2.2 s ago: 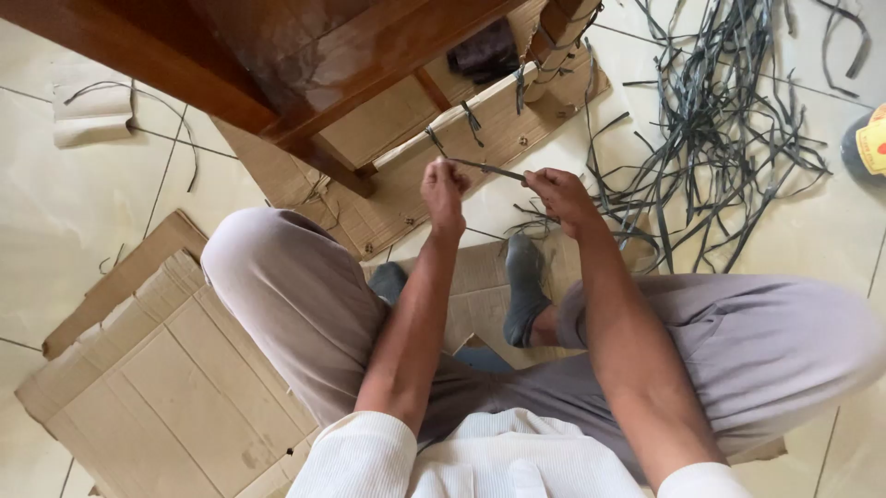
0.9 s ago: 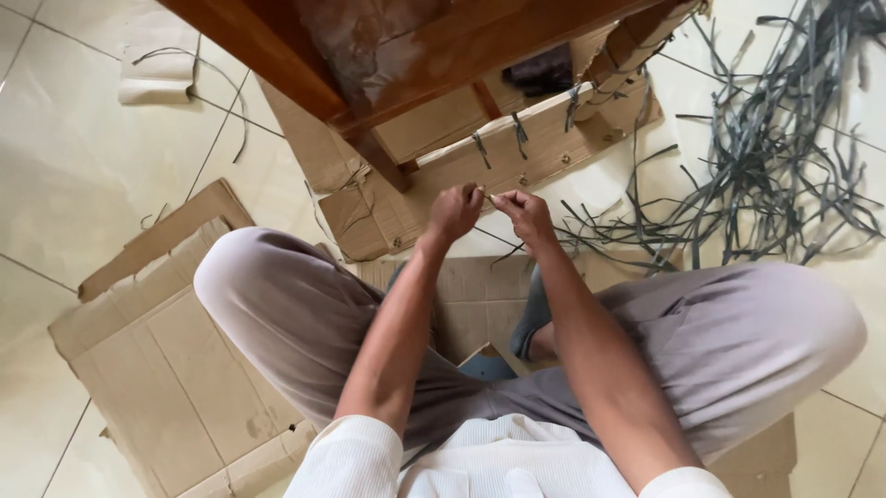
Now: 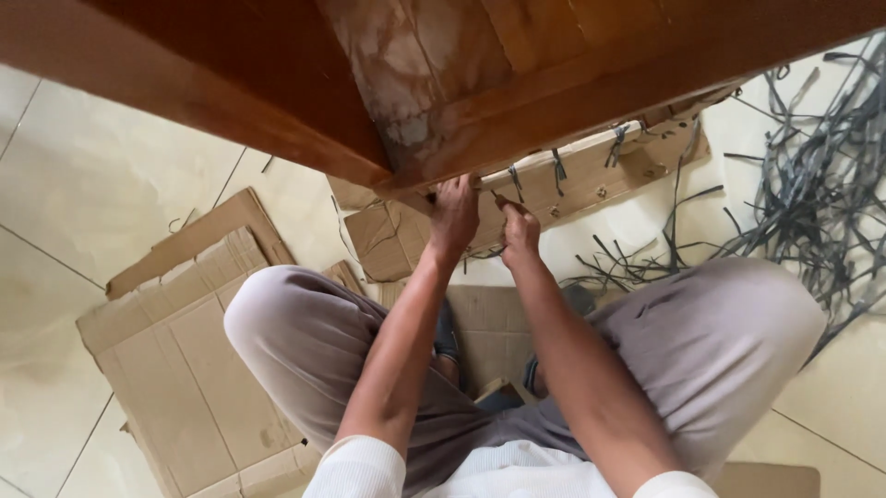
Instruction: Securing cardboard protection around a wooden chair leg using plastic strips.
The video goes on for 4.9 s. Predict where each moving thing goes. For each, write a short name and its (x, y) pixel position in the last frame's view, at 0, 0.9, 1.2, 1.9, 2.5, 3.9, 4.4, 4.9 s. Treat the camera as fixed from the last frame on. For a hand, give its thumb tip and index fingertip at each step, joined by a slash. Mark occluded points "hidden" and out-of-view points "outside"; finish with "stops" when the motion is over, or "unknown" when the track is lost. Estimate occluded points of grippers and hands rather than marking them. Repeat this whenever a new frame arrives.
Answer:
left hand: (473, 193)/(474, 170) (474, 190)/(470, 176) (478, 179)/(477, 175) (467, 161)/(464, 150) (483, 176)/(482, 180) (477, 193)/(478, 188) (482, 193)/(482, 184) (476, 184)/(475, 177)
right hand: (504, 203)/(499, 200) (490, 180)/(483, 192) (489, 181)/(481, 193) (487, 198)/(483, 196) (489, 210)/(489, 206) (493, 208)/(487, 206) (493, 217)/(486, 204) (484, 220)/(486, 216)

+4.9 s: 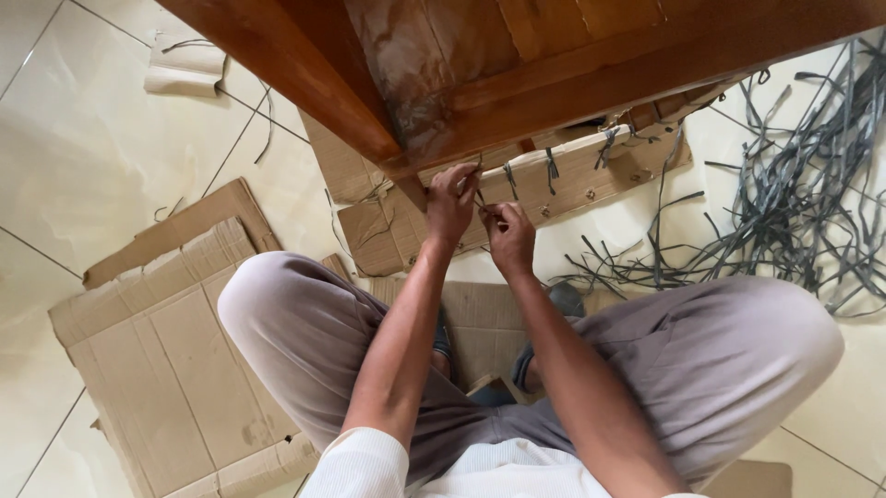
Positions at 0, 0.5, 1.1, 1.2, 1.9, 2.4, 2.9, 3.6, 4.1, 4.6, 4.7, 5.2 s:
dark plastic strip: (480, 198) (478, 197) (491, 173) (488, 173) (477, 188) stops
left hand: (477, 175)/(475, 168) (475, 181)/(478, 173) (478, 186)/(479, 180) (478, 186)/(479, 179) (470, 179)/(467, 167) (481, 189)/(483, 194) (475, 180)/(471, 178) (465, 162)/(462, 162) (469, 177)/(461, 160) (465, 169)/(458, 156) (465, 157)/(461, 155) (464, 161)/(454, 154)
right hand: (483, 211)/(485, 206) (483, 206)/(485, 199) (491, 178)/(494, 173) (491, 176)/(503, 174) (482, 192)/(477, 198) (488, 186)/(478, 192) (486, 185)/(481, 187) stops

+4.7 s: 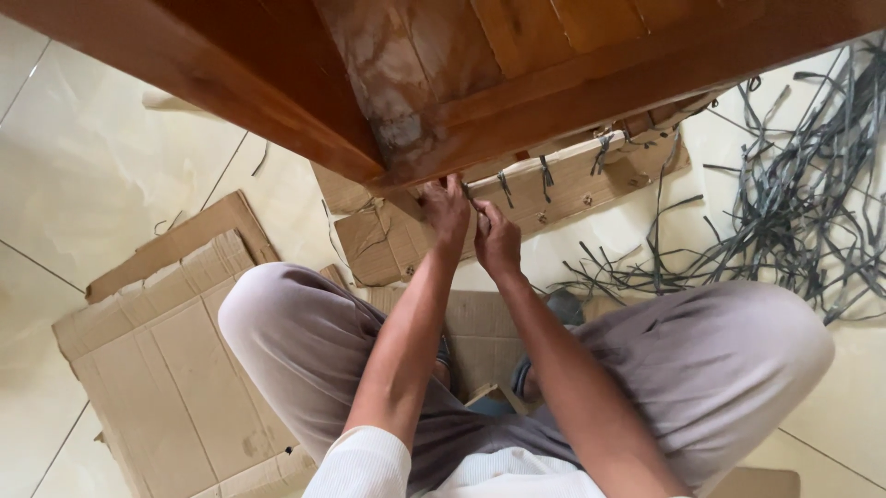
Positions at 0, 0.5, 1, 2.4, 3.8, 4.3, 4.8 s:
left hand: (455, 171)/(451, 169) (454, 176)/(444, 169) (450, 166)/(443, 163) (456, 211)/(468, 187) (461, 197)/(462, 189) (462, 197)/(461, 192) (456, 189)/(453, 190)

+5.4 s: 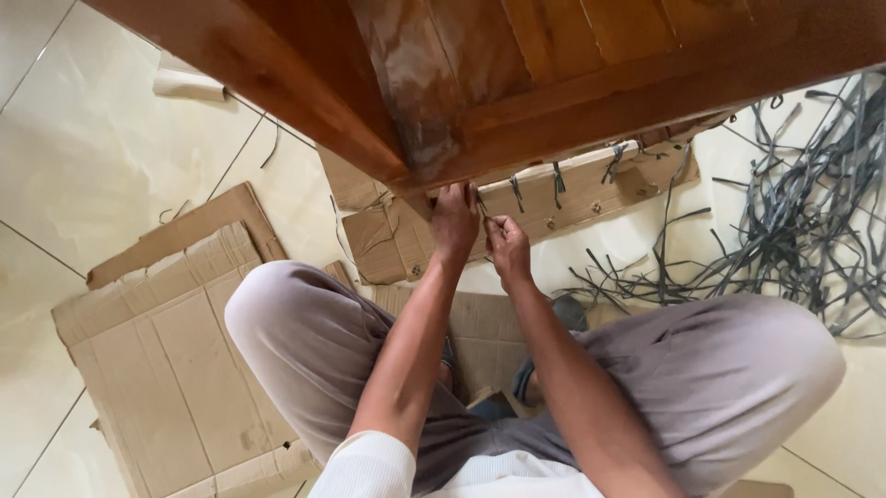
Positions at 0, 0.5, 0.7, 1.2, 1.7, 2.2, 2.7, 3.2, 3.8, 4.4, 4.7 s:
dark plastic strip: (483, 209) (482, 218) (479, 201) (480, 183) stops
left hand: (473, 184)/(466, 176) (481, 190)/(479, 182) (480, 189)/(477, 184) (518, 247)/(520, 226) (516, 269)/(515, 262) (550, 280)/(549, 277) (576, 299)/(576, 296) (603, 294)/(606, 291) (618, 315)/(626, 303) (591, 336)/(615, 305) (593, 336)/(615, 304)
right hand: (488, 219)/(484, 225) (490, 235)/(485, 240) (491, 246)/(490, 259) (493, 275)/(498, 276) (510, 281)/(513, 280) (539, 290)/(542, 290) (563, 308)/(565, 308) (592, 304)/(592, 301) (635, 313)/(636, 312) (728, 360)/(742, 354) (724, 358)/(736, 353)

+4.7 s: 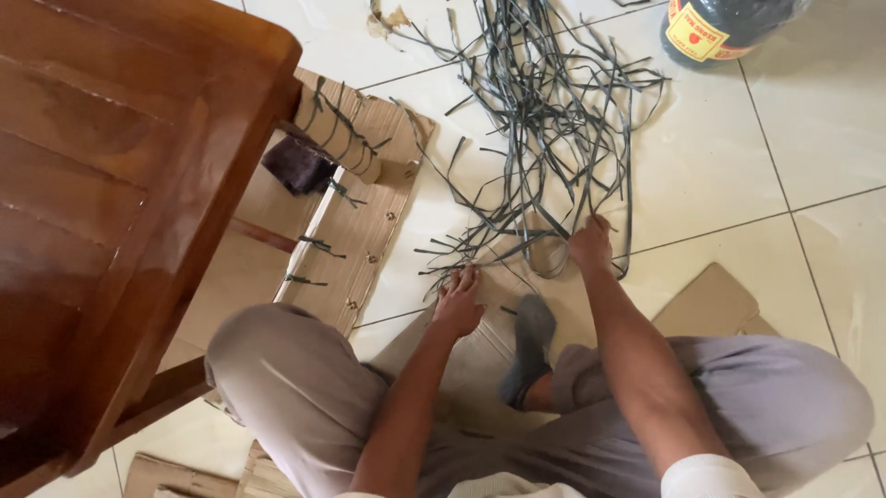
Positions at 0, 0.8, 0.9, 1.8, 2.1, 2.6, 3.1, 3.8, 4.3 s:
wooden chair: (104, 228) (104, 228) (104, 228) (104, 228) (104, 228) (104, 228) (120, 201) (78, 223) (61, 236)
dark plastic strip: (595, 217) (478, 249) (460, 261) (387, 249) (375, 322) (227, 340) (220, 341) (223, 285) (225, 245)
left hand: (483, 308)/(476, 270) (462, 288)/(463, 273) (455, 270)/(452, 263) (394, 264)/(390, 264) (307, 298)/(305, 291) (39, 492)/outside (43, 385)/outside outside (27, 400)/outside
right hand: (582, 228)/(589, 215) (472, 248)/(473, 247) (464, 256)/(466, 252) (400, 272)/(397, 260) (341, 272)/(335, 281) (132, 270)/(163, 231) (105, 284)/(151, 217) (35, 224)/(69, 170) (81, 209)/(112, 178)

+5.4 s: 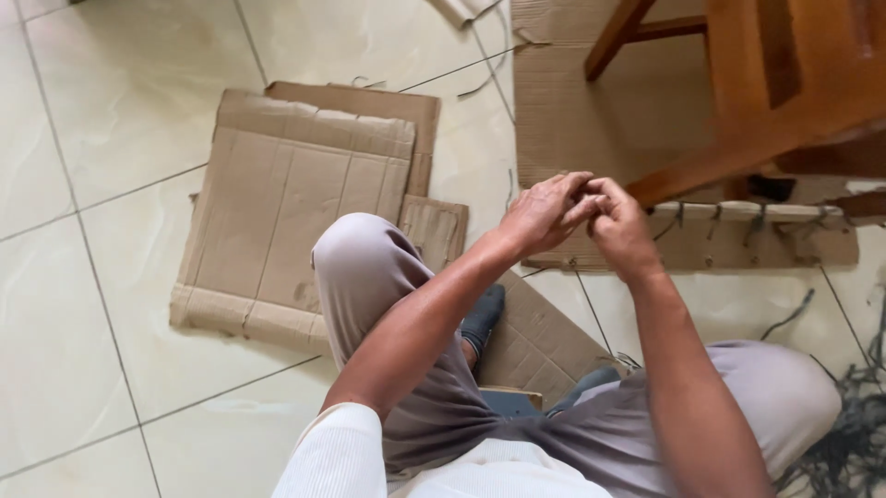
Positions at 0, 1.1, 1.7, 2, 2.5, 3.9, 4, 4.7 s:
dark plastic strip: hidden (504, 230) (503, 237) (505, 235) (510, 232) (661, 200) (661, 203) (647, 206)
small cardboard piece: hidden hidden hidden hidden (391, 246) (664, 150) (665, 149) (654, 151)
left hand: (598, 202)/(591, 176) (413, 266)/(407, 251) (411, 273)/(397, 255) (424, 249)/(424, 231) (439, 241)/(403, 205) (636, 154)/(644, 108) (636, 156)/(643, 133) (637, 133)/(652, 102)
right hand: (592, 215)/(575, 192) (493, 249)/(492, 245) (494, 257)/(490, 254) (497, 257)/(494, 254) (501, 258)/(497, 254) (651, 174)/(662, 163) (652, 176)/(665, 171) (646, 176)/(654, 175)

